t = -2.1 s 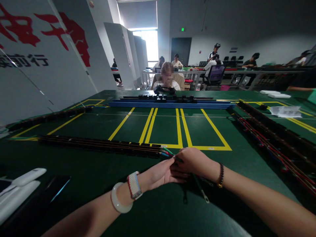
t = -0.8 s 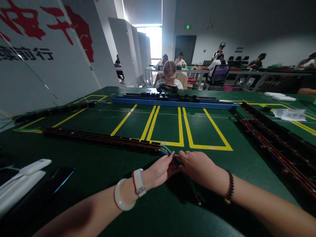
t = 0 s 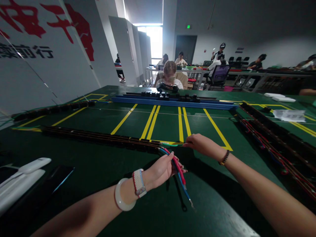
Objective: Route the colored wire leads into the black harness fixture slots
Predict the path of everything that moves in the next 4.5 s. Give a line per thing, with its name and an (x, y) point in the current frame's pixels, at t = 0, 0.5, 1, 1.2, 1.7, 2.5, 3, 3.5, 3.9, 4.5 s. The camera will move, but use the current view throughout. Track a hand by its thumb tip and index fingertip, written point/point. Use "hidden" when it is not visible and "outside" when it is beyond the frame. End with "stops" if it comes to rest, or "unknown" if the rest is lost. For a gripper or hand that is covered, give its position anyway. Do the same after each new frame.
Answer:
green wire lead: (181, 145) (187, 151) (175, 150) (175, 150) (175, 150) (175, 150) (177, 149) (177, 149) (172, 146) (172, 146)
red wire lead: (178, 167) (179, 165) (181, 163) (182, 161) (177, 151) (167, 151) (168, 152) (168, 152) (168, 152) (181, 162)
blue wire lead: (181, 179) (181, 177) (183, 177) (182, 176) (180, 174) (181, 174) (176, 180) (155, 179) (174, 177) (176, 180)
left hand: (174, 153)/(178, 158) (174, 153)/(179, 158) (174, 155)/(180, 156) (175, 156)/(182, 158) (176, 156)/(181, 159) (176, 156)/(181, 159) (174, 156)/(176, 162) (173, 163)/(165, 172) (177, 162)/(177, 176) (178, 163)/(180, 172)
right hand: (184, 145)/(188, 147) (183, 150)/(185, 149) (184, 169)/(177, 169) (185, 167)/(177, 166) (179, 155)/(173, 156) (171, 155)/(167, 148) (178, 151)/(180, 152) (178, 151)/(180, 152) (178, 148)/(173, 143) (174, 163)/(171, 156)

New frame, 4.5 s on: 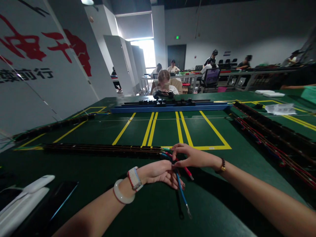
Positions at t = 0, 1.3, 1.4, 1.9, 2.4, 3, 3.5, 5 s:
green wire lead: (182, 157) (174, 158) (173, 157) (173, 156) (173, 156) (179, 163) (181, 164) (182, 144)
red wire lead: (182, 165) (167, 154) (167, 154) (168, 157) (182, 160) (180, 159) (183, 161) (177, 169)
blue wire lead: (179, 183) (183, 180) (184, 180) (172, 159) (166, 154) (168, 156) (178, 166) (182, 181)
left hand: (179, 166)/(182, 175) (177, 156)/(180, 159) (177, 155)/(181, 159) (178, 161)/(180, 160) (176, 158)/(182, 159) (176, 155)/(183, 160) (178, 155)/(185, 159) (176, 156)/(178, 162)
right hand: (175, 167)/(173, 160) (177, 163)/(178, 164) (177, 163)/(178, 164) (180, 164)/(181, 163) (182, 166)/(174, 156) (182, 175)/(183, 169) (187, 182)/(189, 173) (188, 143)/(191, 144)

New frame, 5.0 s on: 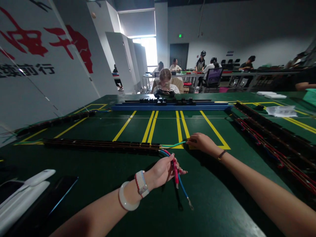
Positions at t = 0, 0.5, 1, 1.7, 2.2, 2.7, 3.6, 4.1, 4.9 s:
green wire lead: (182, 143) (176, 150) (176, 150) (177, 150) (178, 150) (179, 150) (173, 147) (173, 147) (185, 158)
red wire lead: (175, 168) (177, 167) (177, 156) (165, 147) (169, 152) (169, 152) (169, 152) (182, 162) (182, 161)
blue wire lead: (180, 179) (182, 183) (180, 174) (181, 175) (177, 175) (159, 177) (176, 176) (178, 179) (180, 172)
left hand: (175, 155)/(177, 161) (176, 156)/(178, 160) (176, 156)/(182, 157) (176, 157)/(184, 162) (176, 158)/(178, 164) (173, 165)/(168, 172) (169, 149)/(176, 167) (172, 152)/(176, 169) (173, 151)/(179, 162)
right hand: (188, 143)/(190, 144) (180, 176)/(175, 179) (180, 157)/(174, 157) (160, 152)/(163, 151) (182, 152)/(182, 152) (182, 152)/(183, 152) (181, 143)/(173, 143) (177, 165)/(175, 158) (182, 166)/(186, 165)

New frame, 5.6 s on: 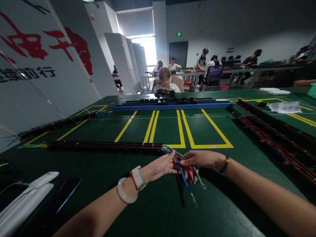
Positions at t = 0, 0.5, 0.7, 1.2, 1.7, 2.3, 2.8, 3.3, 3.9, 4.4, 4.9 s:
green wire lead: (188, 161) (185, 160) (184, 161) (176, 155) (173, 152) (182, 160) (184, 163) (186, 153) (183, 140) (180, 148) (180, 148)
red wire lead: (184, 163) (182, 161) (181, 161) (181, 155) (169, 152) (184, 158) (183, 156) (184, 159) (176, 164) (182, 164) (182, 153)
blue wire lead: (182, 172) (186, 173) (186, 172) (168, 152) (167, 152) (170, 153) (171, 151) (184, 168) (180, 177) (185, 175) (184, 171)
left hand: (176, 151)/(182, 160) (178, 153)/(185, 159) (177, 152)/(183, 158) (178, 152)/(185, 155) (181, 153)/(182, 156) (180, 152)/(186, 156) (180, 151)/(184, 155) (180, 151)/(184, 154) (178, 152)/(179, 160) (178, 153)/(182, 156) (179, 154)/(185, 155)
right hand: (181, 164)/(184, 173) (178, 166)/(185, 169) (181, 164)/(185, 165) (187, 161)/(184, 159) (184, 164)/(179, 157) (187, 175)/(190, 171) (186, 169)/(189, 168) (194, 155)/(198, 160) (190, 139)/(194, 140) (193, 171)/(181, 164) (185, 157)/(178, 156)

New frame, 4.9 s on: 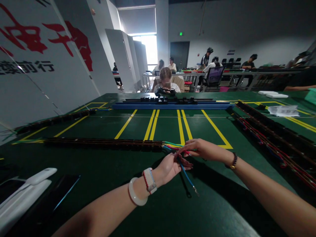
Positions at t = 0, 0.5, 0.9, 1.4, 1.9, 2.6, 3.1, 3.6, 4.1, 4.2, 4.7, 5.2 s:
green wire lead: (180, 145) (180, 145) (180, 145) (183, 147) (182, 147) (185, 148) (185, 148) (185, 148) (182, 146) (182, 146) (186, 151) (184, 154)
red wire lead: (183, 152) (158, 132) (172, 145) (171, 148) (171, 148) (171, 148) (174, 149) (184, 155) (182, 151) (182, 151) (185, 155) (182, 156)
blue wire lead: (184, 170) (182, 170) (183, 171) (178, 170) (164, 174) (178, 169) (180, 174) (179, 169) (180, 167) (180, 167) (182, 164) (184, 168)
left hand: (179, 153)/(186, 154) (179, 153)/(180, 156) (179, 155)/(182, 156) (178, 154)/(180, 159) (178, 158)/(173, 166) (182, 162)/(182, 176) (181, 165)/(182, 175) (181, 165)/(181, 177) (181, 165)/(183, 177) (181, 164)/(183, 177) (181, 154)/(183, 170) (180, 152)/(187, 160)
right hand: (186, 156)/(178, 155) (156, 135)/(161, 138) (175, 149)/(174, 144) (185, 150)/(186, 149) (185, 149)/(186, 149) (190, 139)/(188, 142) (183, 145)/(172, 149) (184, 158)/(180, 153) (186, 156)/(180, 143) (186, 156)/(181, 144) (186, 160)/(186, 158) (183, 163)/(187, 162)

